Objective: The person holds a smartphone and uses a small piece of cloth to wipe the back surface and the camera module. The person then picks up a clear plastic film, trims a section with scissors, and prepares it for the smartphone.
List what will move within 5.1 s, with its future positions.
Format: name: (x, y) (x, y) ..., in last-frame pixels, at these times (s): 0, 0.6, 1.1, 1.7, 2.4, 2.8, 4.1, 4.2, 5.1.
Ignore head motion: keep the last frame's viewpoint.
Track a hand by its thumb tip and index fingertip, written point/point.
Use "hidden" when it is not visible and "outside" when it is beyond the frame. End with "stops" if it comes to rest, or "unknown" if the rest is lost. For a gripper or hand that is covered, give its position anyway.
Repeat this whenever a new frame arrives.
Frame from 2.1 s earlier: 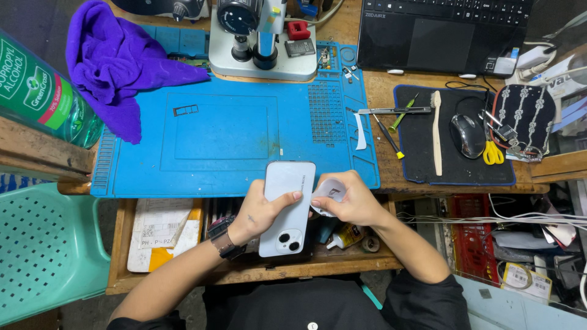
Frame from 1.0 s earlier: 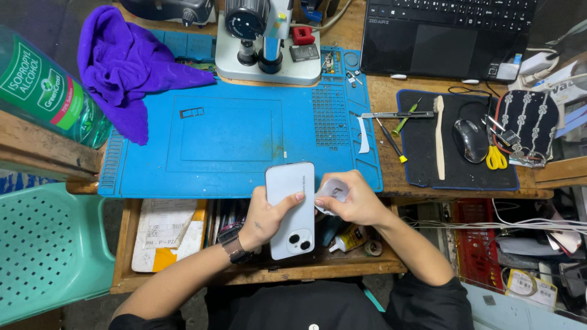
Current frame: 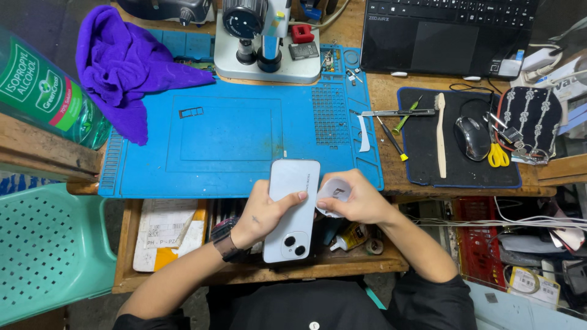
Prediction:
white smartphone: (292, 211) (293, 213) (293, 216) (293, 216) (296, 213) (304, 191) (302, 167) (301, 155) (278, 151)
translucent plastic film printed 'Priv': (333, 195) (334, 200) (333, 200) (335, 203) (338, 196) (351, 174) (347, 159) (352, 146) (291, 121)
left hand: (303, 195)/(306, 194) (304, 201)/(305, 197) (306, 206)/(307, 200) (307, 208)/(309, 199) (311, 203)/(311, 190) (319, 186)/(320, 163) (314, 158)/(315, 149) (314, 148)/(315, 141) (258, 150)/(248, 137)
right hand: (318, 205)/(324, 204) (319, 212)/(324, 207) (318, 212)/(323, 210) (321, 203)/(322, 205) (323, 196)/(325, 198) (336, 181)/(342, 184) (335, 156)/(336, 152) (337, 148)/(338, 138) (397, 116)/(396, 108)

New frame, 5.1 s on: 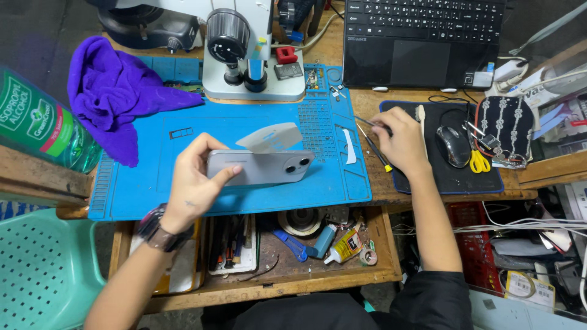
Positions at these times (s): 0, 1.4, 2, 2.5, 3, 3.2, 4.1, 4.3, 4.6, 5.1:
white smartphone: (260, 168) (280, 171) (265, 175) (265, 175) (268, 174) stops
translucent plastic film printed 'Priv': (271, 138) (278, 152) (270, 143) (266, 142) (266, 140) (267, 140) (268, 139) (266, 139) (267, 139) (264, 144)
narrow curved white film strip: (349, 147) (340, 173) (278, 171) (260, 168) (272, 163) (273, 165) (282, 171) (281, 175) (280, 182) (293, 179)
left hand: (240, 167)/(231, 156) (262, 167)/(262, 159) (256, 160)/(256, 160) (255, 159)/(256, 159) (257, 161)/(256, 161) (258, 161)/(256, 162) (268, 165)/(262, 162) (267, 166)/(263, 161) (266, 166)/(262, 163) (262, 165)/(261, 161)
right hand: (374, 128)/(373, 121) (335, 173)/(338, 167) (288, 166)/(278, 159) (280, 167)/(268, 159) (285, 163)/(272, 160) (288, 165)/(272, 161) (291, 166)/(277, 159) (290, 168)/(275, 159) (286, 170)/(272, 159) (296, 169)/(283, 155)

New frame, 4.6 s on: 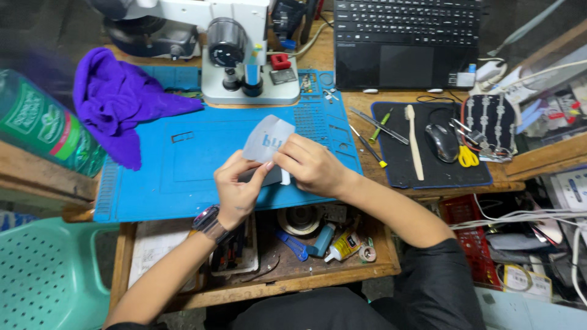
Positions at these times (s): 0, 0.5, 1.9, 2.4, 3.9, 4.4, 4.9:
white smartphone: (271, 175) (276, 172) (277, 169) (283, 168) (278, 170) (284, 167) (284, 168)
translucent plastic film printed 'Priv': (269, 139) (268, 143) (271, 150) (271, 152) (267, 146) (270, 150) (270, 150)
narrow curved white film strip: (285, 176) (301, 172) (313, 142) (329, 122) hidden (389, 139) (389, 139)
left hand: (269, 164)/(265, 162) (265, 164)/(263, 160) (262, 162)/(263, 152) (264, 164)/(266, 158) (257, 160)/(257, 156) (265, 161)/(265, 154) (265, 162)/(265, 155)
right hand: (288, 167)/(275, 157) (297, 166)/(285, 153) (309, 142)/(304, 138) (316, 128)/(312, 126) (313, 145)/(310, 140) (515, 95)/(516, 87) (523, 97)/(535, 91)

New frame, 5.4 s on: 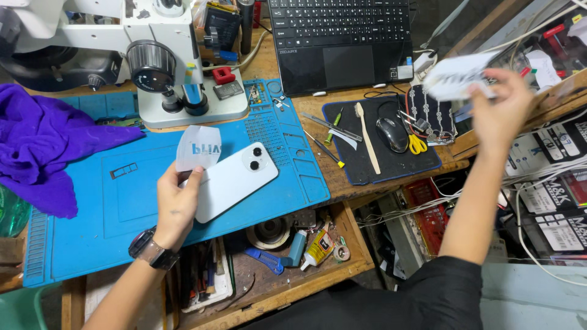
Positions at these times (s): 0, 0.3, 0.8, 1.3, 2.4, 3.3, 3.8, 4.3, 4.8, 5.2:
worn printed plastic film: (460, 78) (335, 171) (264, 211) (255, 208) (252, 205) (259, 224) (270, 232) (318, 192) (318, 140) (286, 153)
yellow-handled scissors: (415, 141) (415, 141) (415, 141) (415, 135) (383, 203) (302, 246) (308, 249) (343, 204) (358, 151) (412, 123)
left hand: (200, 168)/(200, 159) (199, 172)/(168, 153) (264, 213)/(264, 201) (256, 209)/(254, 196) (252, 204)/(252, 192) (258, 222)/(241, 193) (276, 234)/(260, 196) (324, 193)/(320, 150) (327, 140)/(325, 100) (289, 146)/(289, 137)
right hand: (474, 90)/(486, 74) (352, 170)/(354, 159) (327, 174)/(328, 171) (411, 131)/(413, 130) (377, 223)/(362, 198) (297, 268)/(292, 247) (302, 270)/(299, 250) (339, 214)/(330, 203) (354, 156)/(348, 152) (412, 124)/(421, 124)

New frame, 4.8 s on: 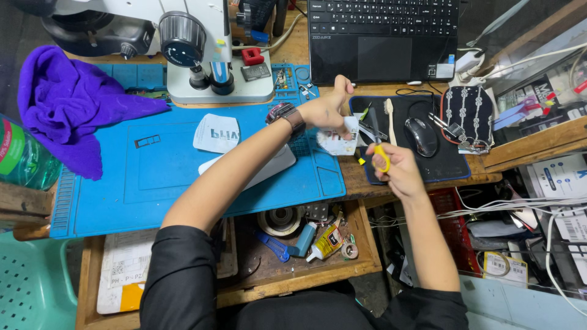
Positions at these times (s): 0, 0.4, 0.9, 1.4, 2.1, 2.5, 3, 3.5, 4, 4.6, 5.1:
white smartphone: (255, 166) (255, 166) (255, 166) (255, 166) (241, 166) (249, 174) (253, 172) (249, 172) stops
translucent plastic film printed 'Priv': (216, 134) (216, 134) (216, 134) (216, 134) (216, 134) (246, 147) (247, 139) (246, 139) (242, 140) (238, 145) (235, 141)
worn printed plastic film: (338, 137) (302, 147) (250, 173) (282, 192) (292, 140) (266, 163) (261, 158) (251, 164) (254, 158) (252, 161) (250, 165)
yellow-handled scissors: (380, 153) (443, 129) (447, 113) (420, 117) stops
left hand: (348, 138)/(351, 95) (306, 141)/(308, 132) (247, 160)/(233, 161) (267, 187)/(259, 184) (233, 200)/(199, 147) (224, 188)/(209, 169) (231, 161)/(231, 150) (228, 159)/(231, 152) (226, 161)/(229, 155) stops
right hand: (374, 158)/(369, 153) (443, 130)/(453, 131) (448, 114)/(450, 110) (286, 217)/(281, 173) (287, 143)/(286, 137) (256, 163)/(253, 157) (256, 161)/(249, 154) (248, 165)/(241, 157) (256, 160)/(242, 154) (271, 161)/(244, 155) (267, 163)/(239, 154)

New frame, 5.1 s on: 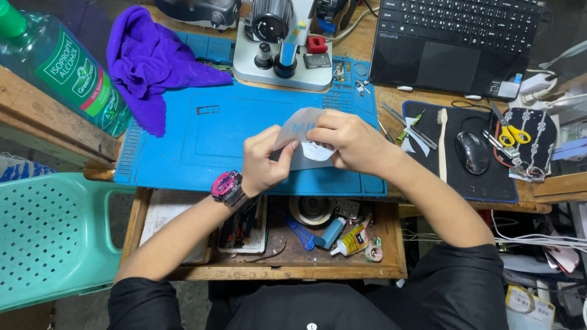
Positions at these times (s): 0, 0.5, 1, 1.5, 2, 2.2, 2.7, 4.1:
worn printed plastic film: (318, 150) (320, 151) (318, 151) (320, 150) (326, 152) (325, 148) (319, 153) (323, 163)
right hand: (334, 152)/(311, 138) (333, 152)/(312, 138) (335, 154)/(313, 140) (337, 152)/(317, 138) (336, 149)/(319, 138) (336, 152)/(318, 142) (331, 150)/(315, 138) (333, 154)/(324, 148)

